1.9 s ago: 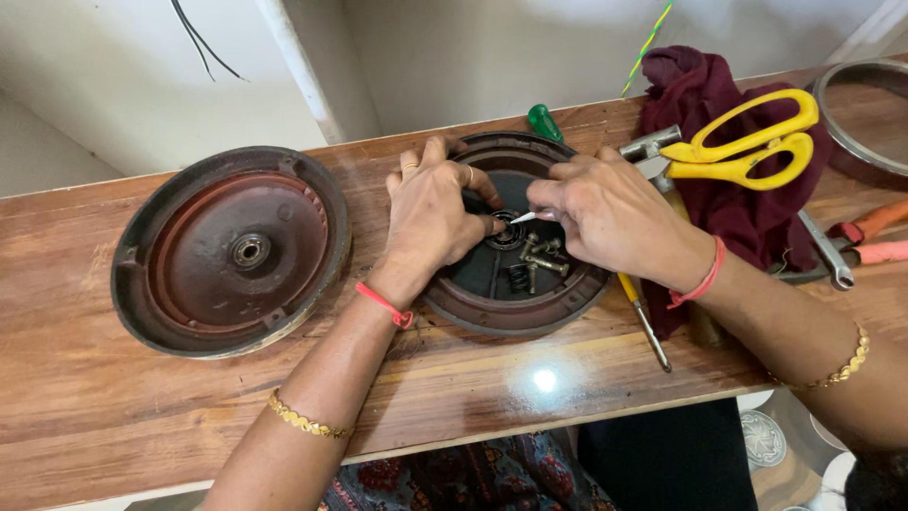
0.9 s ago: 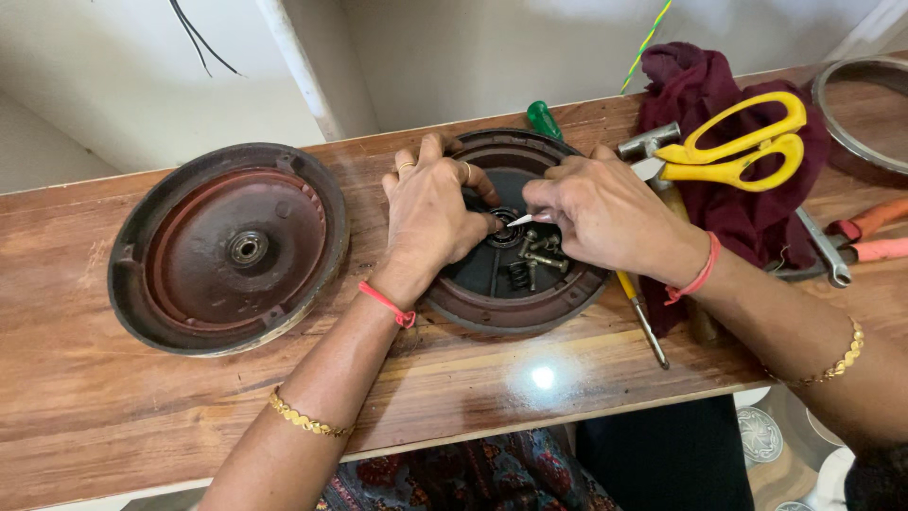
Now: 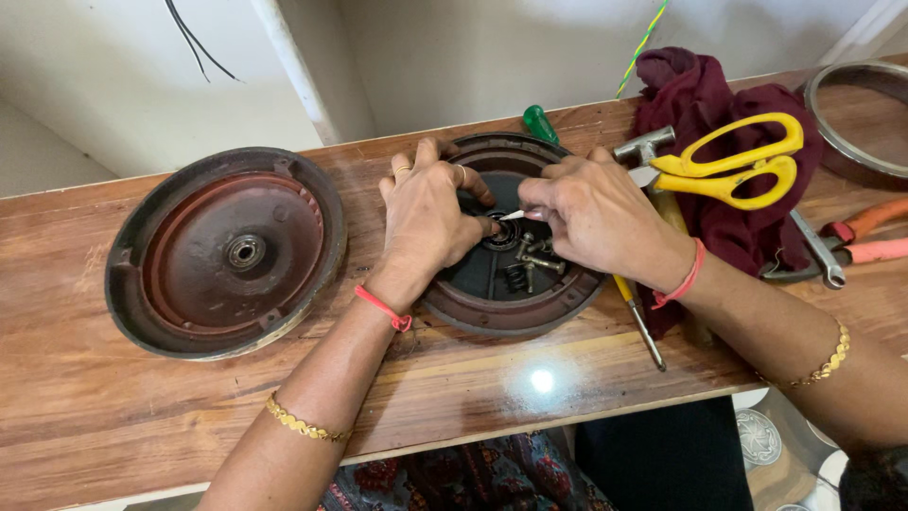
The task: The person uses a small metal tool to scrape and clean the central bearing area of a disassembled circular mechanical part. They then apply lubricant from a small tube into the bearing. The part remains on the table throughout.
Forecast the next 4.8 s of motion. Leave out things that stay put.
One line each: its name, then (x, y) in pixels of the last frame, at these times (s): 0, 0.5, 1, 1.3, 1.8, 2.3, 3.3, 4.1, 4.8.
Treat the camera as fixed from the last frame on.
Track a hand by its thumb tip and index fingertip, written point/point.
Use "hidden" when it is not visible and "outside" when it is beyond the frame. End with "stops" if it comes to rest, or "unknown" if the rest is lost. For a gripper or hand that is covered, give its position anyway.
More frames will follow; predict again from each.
left hand: (494, 237)/(490, 200) (492, 235)/(491, 200) (493, 235)/(482, 195) (492, 234)/(471, 194) (491, 232)/(477, 191) stops

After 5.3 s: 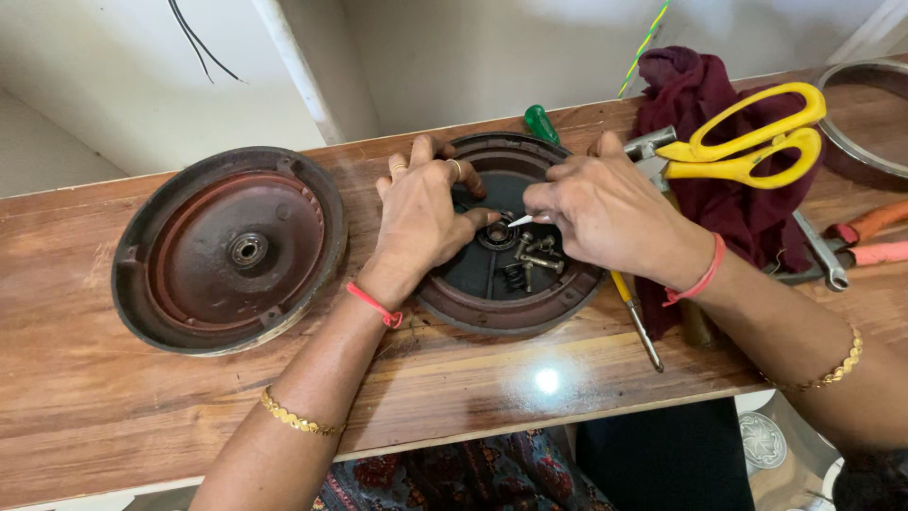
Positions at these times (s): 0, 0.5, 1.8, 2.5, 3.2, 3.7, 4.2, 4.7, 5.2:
yellow-handled scissors: (663, 165) (656, 172) (646, 172) (639, 175) (641, 182) (630, 183) (643, 161) (652, 181) (631, 178)
left hand: (492, 225)/(477, 194) (478, 235)/(471, 186) (493, 231)/(473, 167) (482, 224)/(469, 171) (474, 213)/(469, 173) stops
right hand: (554, 219)/(552, 219) (557, 214)/(541, 214) (552, 237)/(524, 228) (554, 236)/(524, 231) (545, 229)/(516, 223) (537, 230)/(506, 224) (547, 206)/(526, 207) (545, 216)/(530, 210) (535, 228)/(522, 220)

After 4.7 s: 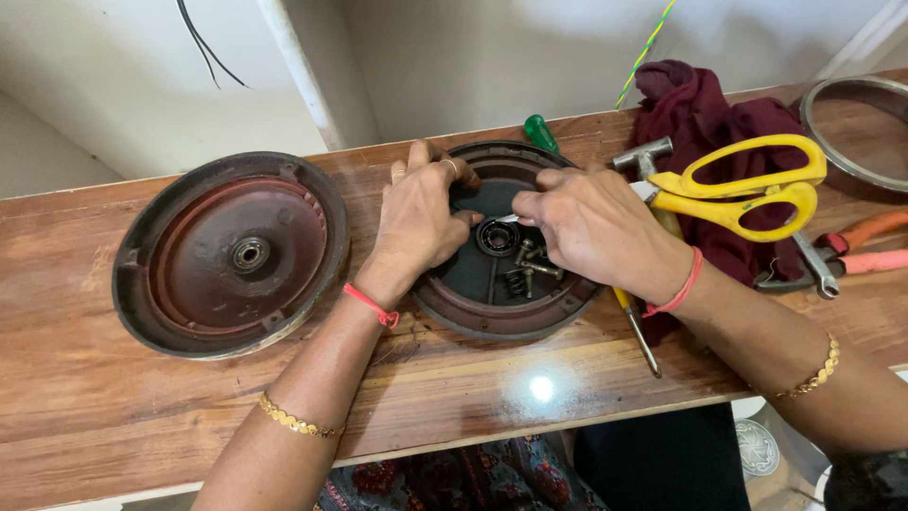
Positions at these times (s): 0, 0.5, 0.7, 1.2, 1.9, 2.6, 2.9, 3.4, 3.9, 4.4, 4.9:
yellow-handled scissors: (650, 190) (629, 187) (628, 175) (652, 195) (640, 210) (644, 201) (640, 201) (635, 201) (638, 187) (659, 149) (648, 153)
left hand: (475, 225)/(472, 183) (475, 224)/(472, 181) (477, 223)/(473, 182) (470, 214)/(474, 183) (465, 213)/(473, 182) (480, 189)/(470, 171) (505, 227)/(482, 195) (478, 229)/(471, 210) (370, 312)/(373, 293) (480, 232)/(475, 190) (493, 269)/(489, 214)
right hand: (546, 223)/(531, 217) (535, 235)/(523, 227) (542, 235)/(524, 232) (545, 222)/(530, 215) (534, 229)/(519, 224) (545, 215)/(524, 205) (532, 214)/(520, 209) (529, 216)/(518, 211) (543, 222)/(531, 221) (564, 212)/(542, 208) (553, 221)/(529, 211)

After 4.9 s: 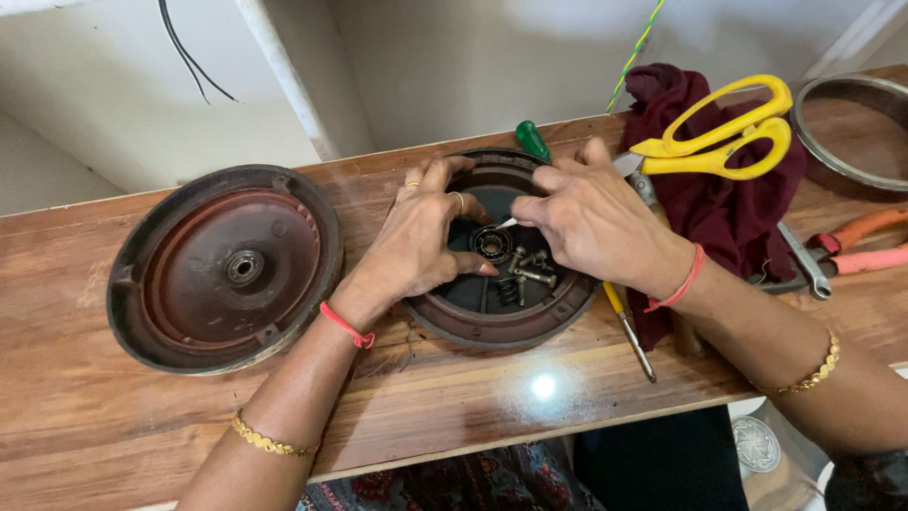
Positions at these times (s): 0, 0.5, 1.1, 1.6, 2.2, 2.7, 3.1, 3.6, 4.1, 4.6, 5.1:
yellow-handled scissors: (638, 159) (646, 223) (619, 181) (658, 198) (638, 215) (621, 226) (623, 225) (622, 225) (657, 203) (646, 213) (629, 233)
left hand: (487, 276)/(482, 221) (487, 271)/(481, 220) (486, 276)/(485, 211) (481, 274)/(480, 213) (473, 269)/(477, 212) (475, 269)/(476, 208) (474, 269)/(474, 212) (473, 269)/(473, 207) (484, 264)/(477, 218) (477, 256)/(483, 226) (475, 267)/(478, 189)
right hand: (546, 228)/(522, 219) (536, 247)/(523, 229) (527, 247)/(514, 241) (542, 229)/(530, 218) (527, 237)/(517, 223) (515, 242)/(500, 234) (513, 242)/(502, 236) (520, 241)/(502, 233) (538, 211)/(526, 202) (535, 230)/(521, 220) (518, 239)/(512, 232)

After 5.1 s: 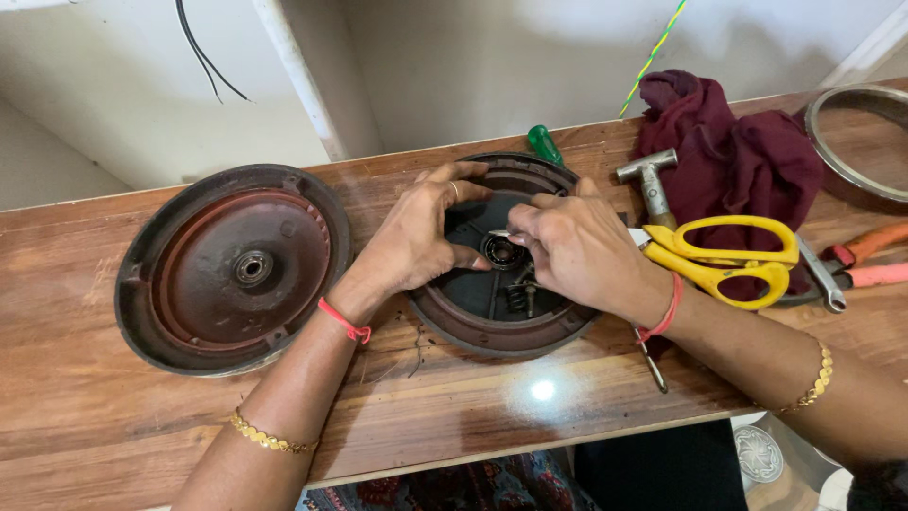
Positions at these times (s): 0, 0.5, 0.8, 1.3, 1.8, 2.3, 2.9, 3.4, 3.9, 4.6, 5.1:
yellow-handled scissors: (643, 240) (659, 239) (657, 242) (660, 244) (648, 242) (633, 236) (641, 232) (642, 230) (641, 233) (655, 214) (653, 156)
left hand: (486, 271)/(490, 193) (484, 273)/(491, 195) (484, 273)/(491, 195) (484, 272)/(491, 195) (485, 274)/(492, 196) (437, 224)/(478, 184) (438, 234)/(450, 214) (465, 237)/(455, 215) (486, 229)/(472, 216) (489, 231)/(472, 223) (351, 230)/(351, 207)
right hand: (530, 243)/(524, 237) (544, 240)/(538, 231) (543, 243)/(538, 234) (547, 246)/(539, 238) (532, 244)/(527, 236) (525, 255)/(514, 253) (531, 234)/(520, 228) (529, 237)/(521, 230) (521, 244)/(517, 223) (531, 239)/(521, 220) (572, 235)/(535, 226)

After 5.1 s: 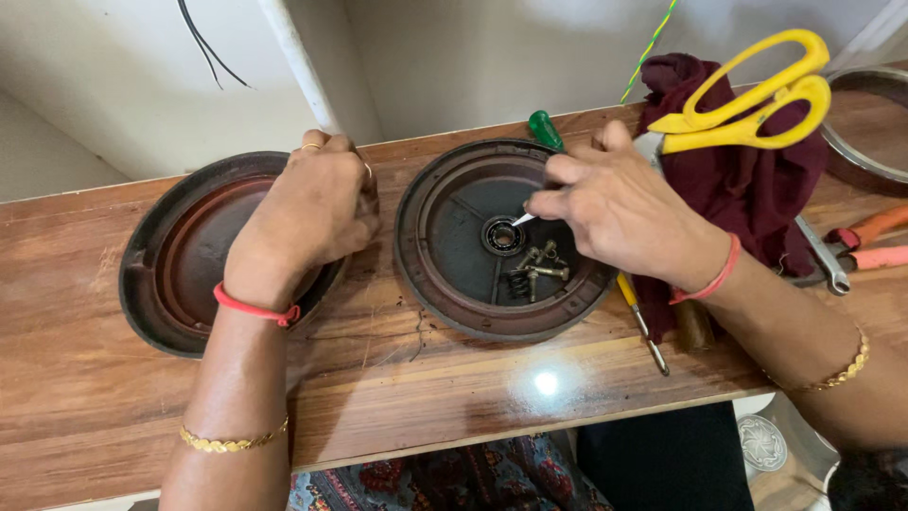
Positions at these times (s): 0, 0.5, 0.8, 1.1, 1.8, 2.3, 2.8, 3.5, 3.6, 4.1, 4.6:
yellow-handled scissors: (657, 139) (653, 143) (639, 157) (673, 155) (685, 181) (667, 177) (650, 226) (655, 196) (655, 201) (681, 162) (665, 163)
round metal housing with black center and bearing: (504, 238) (504, 236) (505, 235) (488, 214) (493, 189) (506, 208) (502, 204) (500, 207) (501, 207) (503, 210) (506, 218)
left hand: (354, 218)/(354, 195) (467, 217)/(422, 149) (455, 196)/(427, 181) (438, 172)/(408, 146) (425, 166)/(397, 142) (443, 172)/(410, 143) (438, 172)/(408, 147) (438, 175)/(405, 145) (437, 174)/(404, 146) (439, 178)/(412, 155) (448, 180)/(418, 169)
right hand: (575, 221)/(537, 212) (565, 232)/(536, 227) (559, 243)/(520, 229) (570, 217)/(532, 202) (576, 214)/(535, 188) (562, 244)/(537, 222) (548, 238)/(523, 217) (554, 226)/(516, 193) (550, 228)/(511, 193) (579, 217)/(555, 202) (569, 212)/(545, 203)

